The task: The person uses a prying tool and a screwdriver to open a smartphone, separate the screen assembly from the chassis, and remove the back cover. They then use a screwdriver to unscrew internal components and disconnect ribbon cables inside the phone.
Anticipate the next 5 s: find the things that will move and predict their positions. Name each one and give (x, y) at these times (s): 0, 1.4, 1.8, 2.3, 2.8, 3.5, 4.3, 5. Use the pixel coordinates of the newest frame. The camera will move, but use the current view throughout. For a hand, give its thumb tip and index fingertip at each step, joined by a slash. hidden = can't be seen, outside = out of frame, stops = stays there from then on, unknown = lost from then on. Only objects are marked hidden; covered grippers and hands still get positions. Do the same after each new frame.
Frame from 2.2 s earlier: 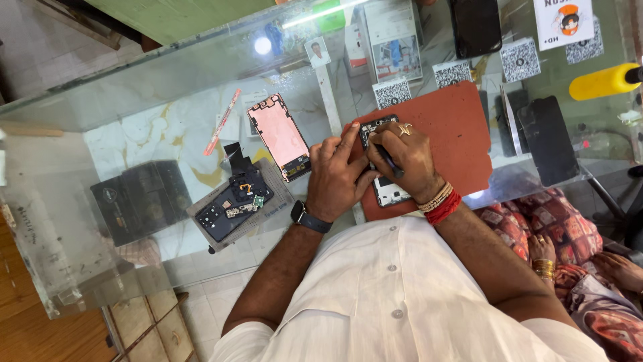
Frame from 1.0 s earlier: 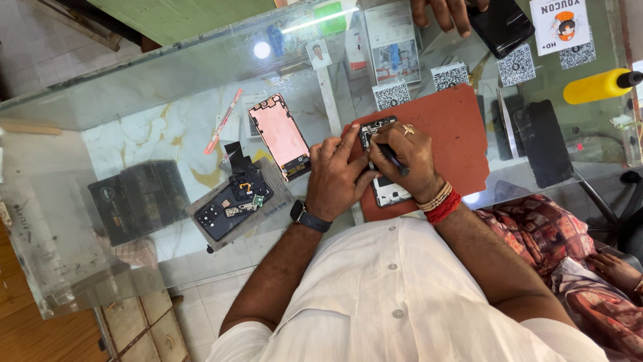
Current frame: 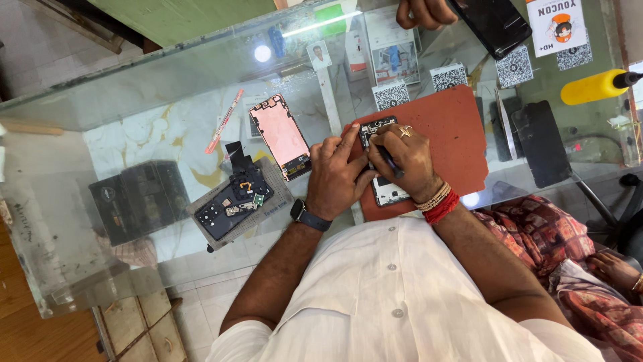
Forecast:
blue and black precision screwdriver: (385, 156) (384, 153) (382, 154) (382, 156) (385, 155) (415, 143) (411, 171) (402, 187)
left hand: (377, 175)/(368, 156) (377, 176)/(368, 157) (376, 175)/(368, 157) (376, 175)/(368, 157) (377, 174)/(370, 154) (370, 128)/(369, 122) (362, 124)/(362, 126) (368, 132)/(363, 132)
right hand: (370, 145)/(376, 140) (370, 143)/(375, 138) (368, 144)/(373, 140) (368, 146)/(375, 141) (369, 145)/(377, 141) (391, 127)/(398, 127) (397, 171)/(393, 162) (386, 185)/(386, 178)

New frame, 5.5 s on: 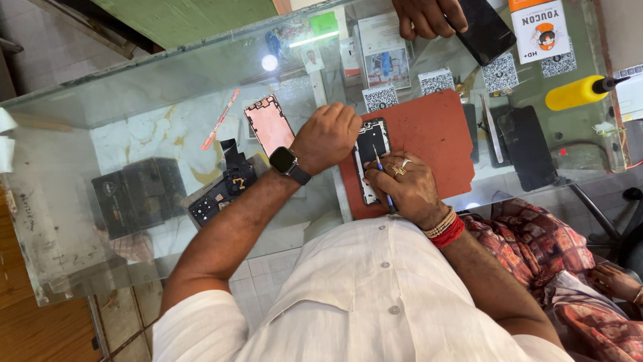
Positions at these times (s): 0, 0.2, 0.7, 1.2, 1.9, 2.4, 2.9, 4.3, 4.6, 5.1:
opened smartphone chassis: (375, 162) (373, 162) (372, 161) (375, 161) (375, 160) (380, 156) (390, 159) stops
blue and black precision screwdriver: (385, 182) (383, 181) (396, 184) (391, 155) (403, 134) (404, 132) (421, 132) (396, 172) stops
left hand: (348, 128)/(348, 128) (338, 122)/(333, 120) (347, 116)/(339, 108) (361, 120)/(352, 121) (355, 118)/(352, 121) (350, 127)/(351, 123) (375, 193)/(377, 160) stops
right hand: (370, 181)/(369, 174) (368, 182)/(371, 175) (378, 171)/(374, 150) (375, 146)/(384, 139) (354, 168)/(384, 135) (365, 167)/(388, 131) (395, 160)/(403, 135) (382, 166)/(379, 155) stops

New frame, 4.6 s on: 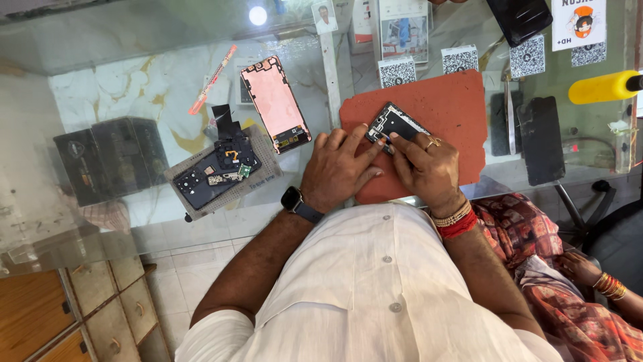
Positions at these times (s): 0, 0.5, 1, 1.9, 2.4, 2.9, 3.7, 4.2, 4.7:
blue and black precision screwdriver: (407, 156) (407, 153) (406, 156) (406, 156) (406, 156) (410, 148) (445, 119) (410, 143) (405, 149)
left hand: (380, 172)/(383, 141) (380, 172)/(383, 142) (379, 173)/(382, 144) (381, 172)/(383, 143) (381, 172)/(382, 144) (381, 173)/(383, 143) (382, 162)/(388, 134) (371, 152)/(370, 137) (370, 152)/(368, 141)
right hand: (394, 147)/(392, 135) (391, 147)/(392, 136) (391, 149)/(389, 139) (391, 148)/(391, 137) (390, 149)/(389, 138) (405, 143)/(405, 129) (420, 110)/(430, 107) (385, 137)/(391, 132) (381, 146)/(385, 138)

